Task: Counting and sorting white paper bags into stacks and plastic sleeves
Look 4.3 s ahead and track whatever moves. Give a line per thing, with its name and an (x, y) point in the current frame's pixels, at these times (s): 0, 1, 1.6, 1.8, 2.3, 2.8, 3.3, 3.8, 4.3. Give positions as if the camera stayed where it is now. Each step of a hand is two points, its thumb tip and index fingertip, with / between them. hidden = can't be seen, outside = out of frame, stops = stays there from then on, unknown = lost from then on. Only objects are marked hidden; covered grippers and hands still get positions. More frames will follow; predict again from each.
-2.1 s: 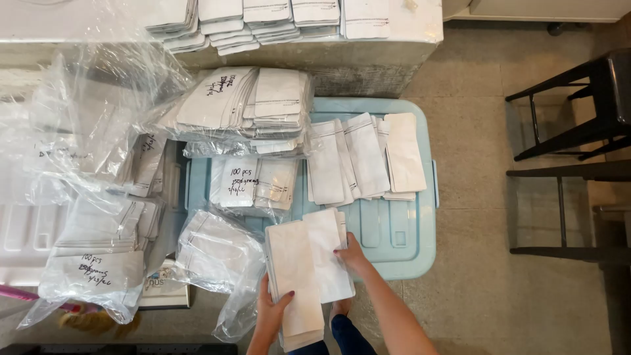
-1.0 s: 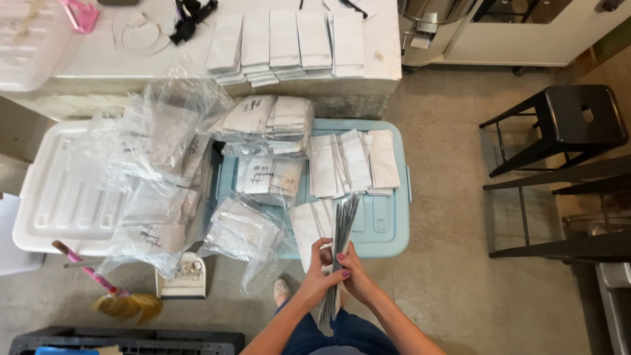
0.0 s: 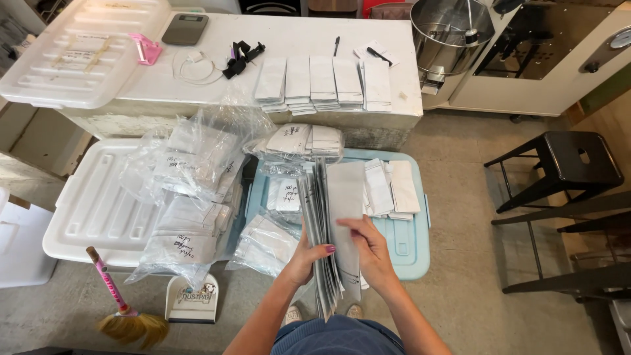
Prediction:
thick stack of white paper bags: (327, 237) (326, 240) (327, 239) (327, 238) (331, 237) (328, 240) (334, 239) (336, 238) (340, 239)
left hand: (332, 247)/(324, 214) (325, 255)/(325, 222) (329, 254)/(320, 212) (329, 251)/(318, 207) (337, 253)/(309, 208) (332, 255)/(305, 215) (338, 255)/(318, 202) (339, 254)/(313, 201) (342, 260)/(317, 202)
right hand: (357, 236)/(337, 222) (356, 241)/(352, 215) (341, 238)/(346, 217) (354, 241)/(338, 214) (331, 234)/(347, 216) (340, 236)/(344, 219) (332, 240)/(338, 223) (333, 239)/(336, 223) (331, 246)/(343, 221)

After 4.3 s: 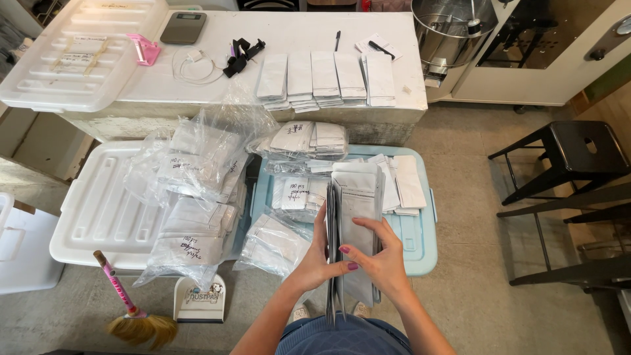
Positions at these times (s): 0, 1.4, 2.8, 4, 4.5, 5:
thick stack of white paper bags: (352, 240) (343, 241) (340, 243) (342, 244) (334, 271) (334, 299)
left hand: (355, 261)/(327, 202) (333, 234)/(314, 211) (335, 235)/(311, 201) (328, 238)/(312, 209) (330, 259)/(316, 249) (332, 294)/(331, 291)
right hand: (342, 247)/(354, 221) (339, 254)/(333, 240) (350, 254)/(333, 242) (334, 263)/(337, 244) (335, 264)/(352, 251) (343, 295)/(340, 289)

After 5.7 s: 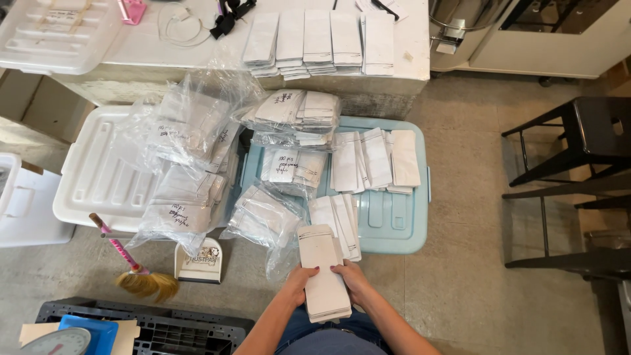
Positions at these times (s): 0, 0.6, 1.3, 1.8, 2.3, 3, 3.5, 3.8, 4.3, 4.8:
thick stack of white paper bags: (323, 273) (330, 267) (327, 234) (343, 235) (340, 213) (312, 163) (308, 174) (310, 195) (343, 228) (357, 227)
small fanned stack of white paper bags: (336, 223) (336, 223) (342, 207) (341, 216) (331, 188) hidden hidden hidden hidden hidden
clear plastic sleeve: (219, 91) (219, 91) (219, 91) (219, 91) (219, 91) (216, 94) (215, 118) (246, 152) (278, 177) (336, 192)
left hand: (319, 269)/(316, 260) (329, 266)/(328, 259) (325, 234)/(321, 230) (336, 232)/(335, 221) (331, 211)/(323, 192) (246, 87)/(236, 71) (225, 146)/(223, 121) (251, 181)/(256, 150) (319, 232)/(341, 206) (320, 251)/(342, 231)
right hand: (331, 268)/(329, 262) (341, 262)/(342, 262) (338, 219)/(350, 220) (342, 231)/(348, 227) (336, 206)/(339, 202) (311, 159)/(316, 160) (311, 168)/(307, 165) (306, 188)/(306, 181) (336, 220)/(337, 214) (355, 215)/(353, 212)

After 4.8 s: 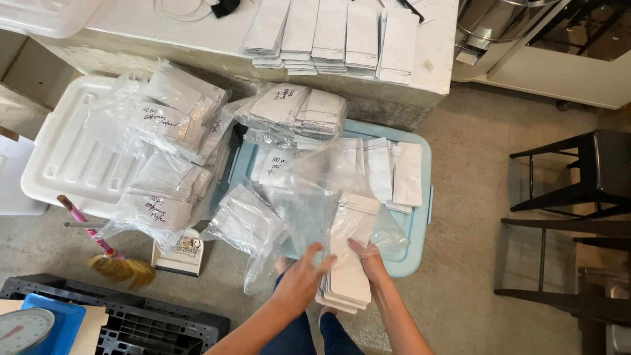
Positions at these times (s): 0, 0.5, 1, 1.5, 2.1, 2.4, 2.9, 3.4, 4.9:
thick stack of white paper bags: (349, 251) (354, 257) (363, 260) (357, 264) (356, 278) (351, 276) (355, 263) (341, 251) (367, 229)
clear plastic sleeve: (330, 207) (347, 218) (351, 226) (341, 240) (346, 244) (340, 258) (347, 273) (316, 261) (340, 237)
left hand: (305, 275)/(331, 258) (317, 239)/(294, 229) (339, 249)/(348, 242) (341, 248)/(346, 240) (342, 272)/(335, 242) (366, 302)/(376, 290) (349, 294)/(352, 279) (316, 255)/(321, 242) (351, 240)/(351, 243)
right hand: (348, 240)/(346, 234) (357, 248)/(353, 248) (369, 250)/(362, 248) (357, 258)/(349, 256) (355, 270)/(349, 271) (348, 274)/(348, 267) (358, 257)/(356, 255) (338, 241)/(337, 243) (358, 245)/(350, 235)

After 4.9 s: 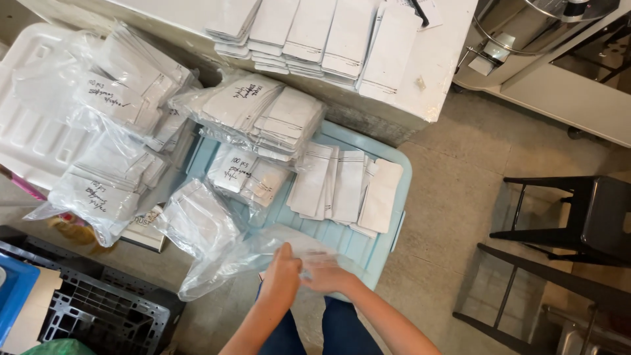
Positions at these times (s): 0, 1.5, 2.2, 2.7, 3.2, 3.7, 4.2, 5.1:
thick stack of white paper bags: (314, 261) (295, 240) (295, 240) hidden hidden hidden hidden hidden
clear plastic sleeve: (291, 256) (287, 252) (307, 259) (286, 259) (295, 256) (309, 249) (311, 249) (290, 244)
thin stack of white paper bags: (349, 186) (347, 186) (347, 273) (292, 262) (280, 257) (288, 249) stops
cream-topped stack of paper bags: (381, 195) (381, 195) (381, 195) (381, 195) (381, 195) (386, 191) (377, 193) (318, 175)
left hand: (293, 272)/(289, 277) (268, 276)/(286, 247) (309, 270)/(310, 236) (328, 290)/(338, 259) (298, 277)/(302, 245) (306, 274)/(310, 242) (298, 275)/(305, 240) (283, 277)/(296, 240)
right hand: (298, 279)/(296, 262) (349, 185)/(361, 182) (348, 270)/(342, 256) (313, 261)/(316, 257) (294, 274)/(290, 259) (380, 187)/(403, 192) (372, 191)/(388, 198) (317, 170)/(333, 174)

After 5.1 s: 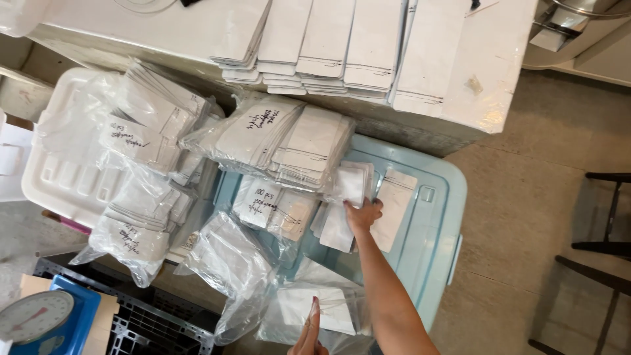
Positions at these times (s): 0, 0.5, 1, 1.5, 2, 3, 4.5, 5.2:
clear plastic sleeve: (314, 308) (314, 307) (324, 306) (332, 310) (297, 319) (320, 335) (360, 298) (387, 284)
cream-topped stack of paper bags: (345, 205) (341, 207) (392, 228) (407, 226) (399, 342) (320, 315) (352, 291) (384, 283)
fanned stack of white paper bags: (335, 209) (345, 214) (396, 228) (406, 225) (393, 327) (323, 307) (357, 281) (380, 275)
left hand: (307, 349)/(320, 304) (298, 340)/(309, 300) (303, 344)/(308, 299) (314, 332)/(308, 289) (326, 338)/(326, 290) outside/(371, 326) (313, 332)/(309, 300) (350, 297)/(358, 292)
right hand: (344, 200)/(363, 201) (339, 200)/(351, 200) (392, 223)/(401, 219) (411, 231)/(416, 226) (406, 352)/(394, 336) (306, 317)/(319, 293) (370, 302)/(380, 270) (412, 297)/(411, 278)

